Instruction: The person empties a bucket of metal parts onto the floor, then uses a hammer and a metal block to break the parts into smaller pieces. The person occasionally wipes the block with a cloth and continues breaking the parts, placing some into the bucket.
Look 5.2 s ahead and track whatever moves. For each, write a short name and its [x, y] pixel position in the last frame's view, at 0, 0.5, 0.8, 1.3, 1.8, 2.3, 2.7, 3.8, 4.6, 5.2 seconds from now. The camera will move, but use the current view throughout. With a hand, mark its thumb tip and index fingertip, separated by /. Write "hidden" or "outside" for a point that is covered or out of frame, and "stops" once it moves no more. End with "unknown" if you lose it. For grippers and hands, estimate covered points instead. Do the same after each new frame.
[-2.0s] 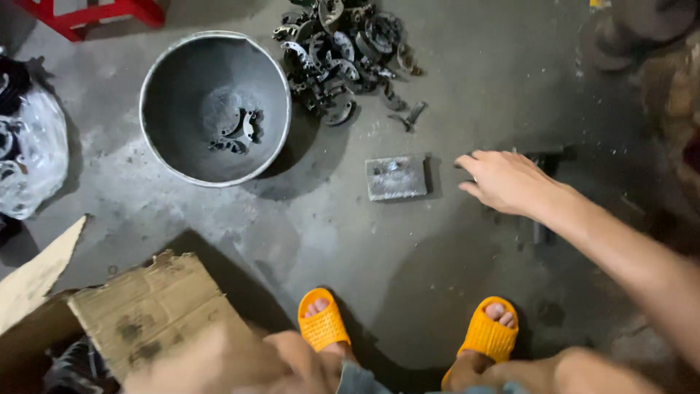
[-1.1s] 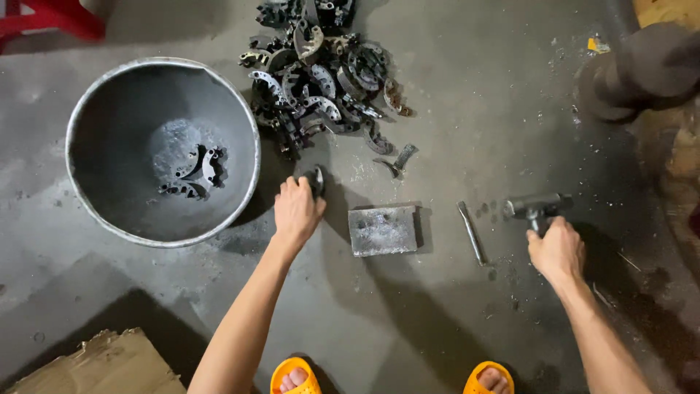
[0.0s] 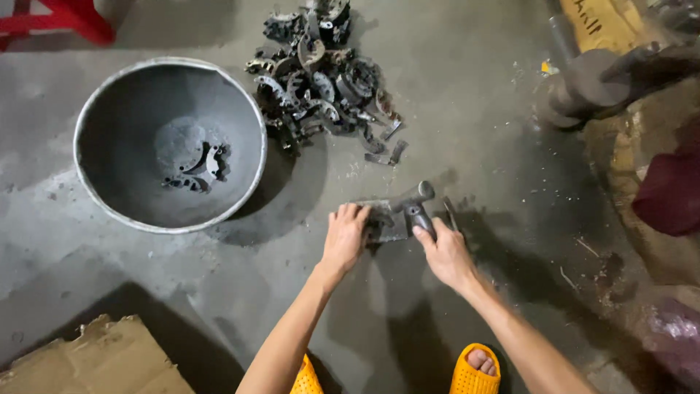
metal hammer: [416, 210] [393, 209] [409, 219] [408, 218] [454, 159] [456, 154] [457, 155] [404, 217] [401, 213] [461, 176]
curved metal brake shoe: [374, 223] [371, 219] [380, 218] [377, 224] [200, 155] [202, 128] stops
curved metal brake shoe: hidden hidden hidden hidden hidden hidden [333, 154] [362, 213] [367, 215] [331, 200]
left hand: [369, 232]/[369, 212] [371, 229]/[362, 227] [373, 229]/[362, 225] [371, 231]/[360, 229] [208, 156]/[192, 157] [311, 140]/[313, 134] [328, 150]/[324, 142] [375, 240]/[367, 231] [378, 237]/[372, 227] [326, 227]/[325, 213]
right hand: [417, 231]/[426, 238] [399, 232]/[412, 232] [408, 233]/[416, 238] [408, 237]/[417, 235] [451, 183]/[469, 182] [460, 176]/[474, 187] [455, 176]/[470, 188] [404, 242]/[414, 245] [402, 227]/[410, 221] [456, 198]/[471, 198]

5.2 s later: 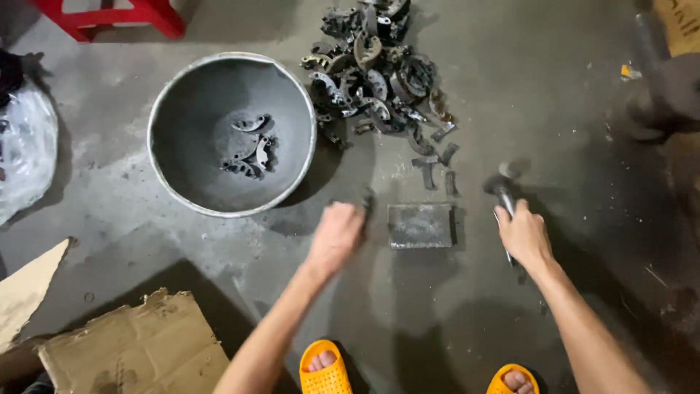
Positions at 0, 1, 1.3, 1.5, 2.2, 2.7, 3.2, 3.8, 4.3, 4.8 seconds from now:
metal hammer: [504, 190] [501, 189] [502, 183] [505, 196] [488, 196] [518, 198] [513, 170] [500, 167] [508, 169] [507, 169]
curved metal brake shoe: [365, 204] [224, 150] [224, 150] [224, 150] [224, 150] [224, 150] [224, 150] [224, 150] hidden hidden
curved metal brake shoe: hidden hidden [406, 214] [407, 228] [391, 239] [235, 170] [233, 146] stops
curved metal brake shoe: hidden hidden hidden hidden hidden hidden hidden [354, 103] [259, 153] [245, 169]
left hand: [360, 230]/[360, 216] [344, 156]/[345, 149] [408, 214]/[402, 211] [409, 230]/[398, 219] [396, 244]/[392, 250] [234, 201]/[228, 177] [369, 144]/[374, 122] [378, 130]/[378, 122] [284, 161]/[261, 143] [344, 131]/[344, 128]
right hand: [496, 212]/[512, 214] [494, 210]/[514, 210] [494, 206]/[514, 206] [499, 217]/[509, 225] [484, 219]/[489, 219] [513, 219]/[521, 228] [525, 188]/[533, 204] [514, 180]/[528, 183] [516, 186]/[534, 193] [510, 187]/[529, 196]

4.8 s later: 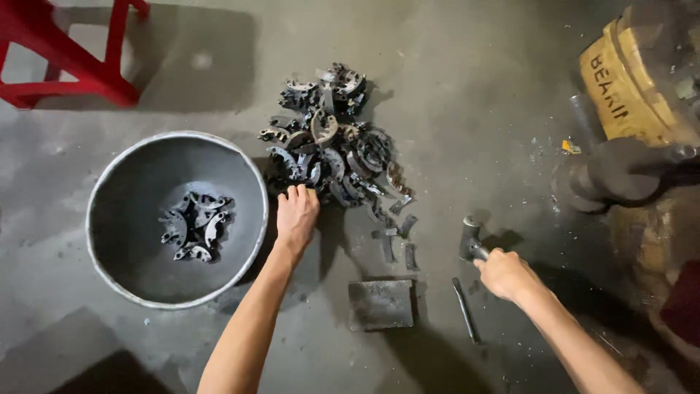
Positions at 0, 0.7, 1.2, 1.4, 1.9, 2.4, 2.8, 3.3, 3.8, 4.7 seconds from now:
metal hammer: [472, 243] [470, 245] [442, 314] [426, 305] [425, 301] [446, 313] [442, 305] [483, 254] [474, 246] [467, 238]
curved metal brake shoe: hidden [374, 292] [385, 285] [387, 288] [389, 289] [385, 288] [381, 291] [246, 261] [187, 217] [187, 217]
left hand: [306, 199]/[306, 196] [360, 305]/[370, 298] [375, 308]/[363, 302] [377, 309]/[363, 304] [375, 308]/[362, 304] [372, 307]/[360, 304] [370, 311]/[356, 309] [258, 285]/[246, 288] [326, 252]/[311, 248] [351, 219]/[349, 211]
right hand: [477, 264]/[496, 271] [475, 266]/[489, 275] [433, 330]/[443, 326] [420, 333]/[429, 325] [407, 323]/[420, 323] [421, 328]/[434, 340] [425, 328]/[438, 319] [472, 278]/[486, 285] [480, 272]/[495, 273] [475, 257]/[492, 260]

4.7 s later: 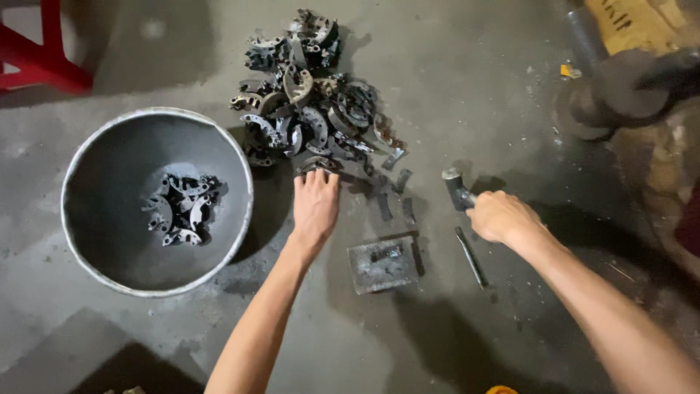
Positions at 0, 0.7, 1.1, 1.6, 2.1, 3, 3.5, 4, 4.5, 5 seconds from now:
metal hammer: [460, 194] [414, 242] [413, 254] [383, 252] [407, 246] [406, 252] [425, 253] [438, 264] [423, 265] [421, 268]
curved metal brake shoe: [319, 165] [362, 273] [375, 266] [368, 270] [377, 276] [376, 268] [377, 268] [375, 266] [364, 277] [372, 268]
left hand: [336, 190]/[333, 182] [348, 275]/[344, 281] [369, 281]/[360, 266] [368, 280]/[362, 271] [372, 279]/[362, 279] [370, 275]/[359, 281] [370, 277]/[358, 282] [367, 278]/[355, 282] [355, 284]/[350, 280] [374, 295]/[366, 285]
right hand: [470, 213]/[489, 214] [421, 274]/[425, 274] [418, 293]/[428, 288] [397, 288]/[410, 269] [405, 286]/[417, 286] [401, 290]/[422, 290] [414, 289]/[431, 279] [418, 294]/[438, 296] [423, 301]/[435, 298] [424, 306]/[435, 299]

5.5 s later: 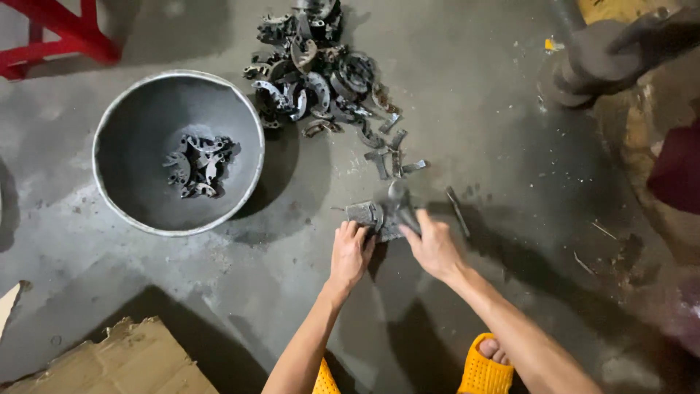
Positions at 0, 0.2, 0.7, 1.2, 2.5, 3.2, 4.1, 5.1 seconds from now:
metal hammer: [401, 206] [427, 201] [419, 204] [470, 180] [488, 183] [488, 183] [488, 183] [458, 191]
rectangular metal block: [376, 221] [376, 221] [376, 221] [376, 221] [376, 221] [375, 223] [332, 209] [332, 209]
steel chisel: [458, 212] [458, 212] [458, 212] [458, 212] [326, 200] [339, 224] [304, 217] [374, 176]
curved metal brake shoe: [374, 216] [376, 215] [372, 220] [377, 222] [370, 213] hidden [367, 202] [367, 202]
left hand: [376, 239]/[370, 236] [377, 239]/[371, 236] [374, 242]/[367, 240] [377, 247]/[376, 234] [335, 213]/[335, 219] [358, 258]/[348, 210] [305, 232]/[303, 223] [370, 191]/[371, 188]
right hand: [402, 230]/[411, 228] [406, 219]/[422, 235] [400, 224]/[412, 219] [464, 206]/[479, 194] [382, 221]/[388, 204] [420, 213]/[433, 209] [433, 203]/[438, 189] [445, 207]/[452, 209]

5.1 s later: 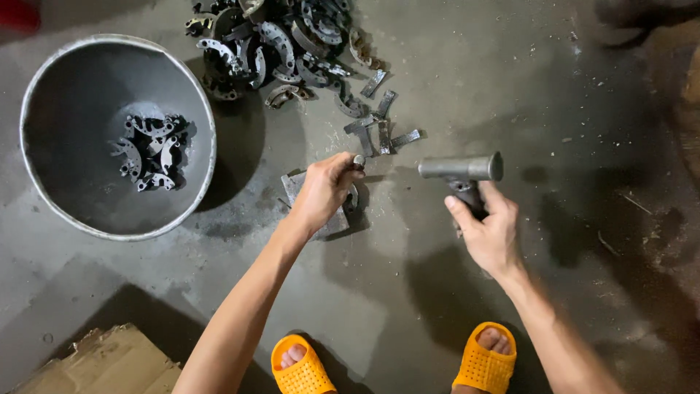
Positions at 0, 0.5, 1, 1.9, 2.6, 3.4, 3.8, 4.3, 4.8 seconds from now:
metal hammer: [464, 181] [430, 170] [401, 163] [434, 190] [421, 196] [443, 198] [441, 199] [452, 202] [458, 196]
steel chisel: [357, 166] [366, 171] [362, 173] [364, 186] [366, 190] [360, 189] [367, 193] [377, 197] [336, 178]
left hand: [358, 176]/[359, 172] [360, 179]/[367, 175] [359, 177]/[363, 177] [365, 195]/[364, 193] [369, 199]/[371, 198] [362, 199]/[363, 199] [369, 200]/[367, 200] [370, 201]/[376, 204] [359, 190]/[350, 191]
right hand: [447, 198]/[456, 200] [420, 186]/[418, 172] [402, 181]/[407, 173] [426, 210]/[428, 194] [416, 208]/[422, 210] [435, 216]/[441, 200] [434, 220]/[444, 202] [445, 220]/[444, 212] [442, 203]/[448, 206]

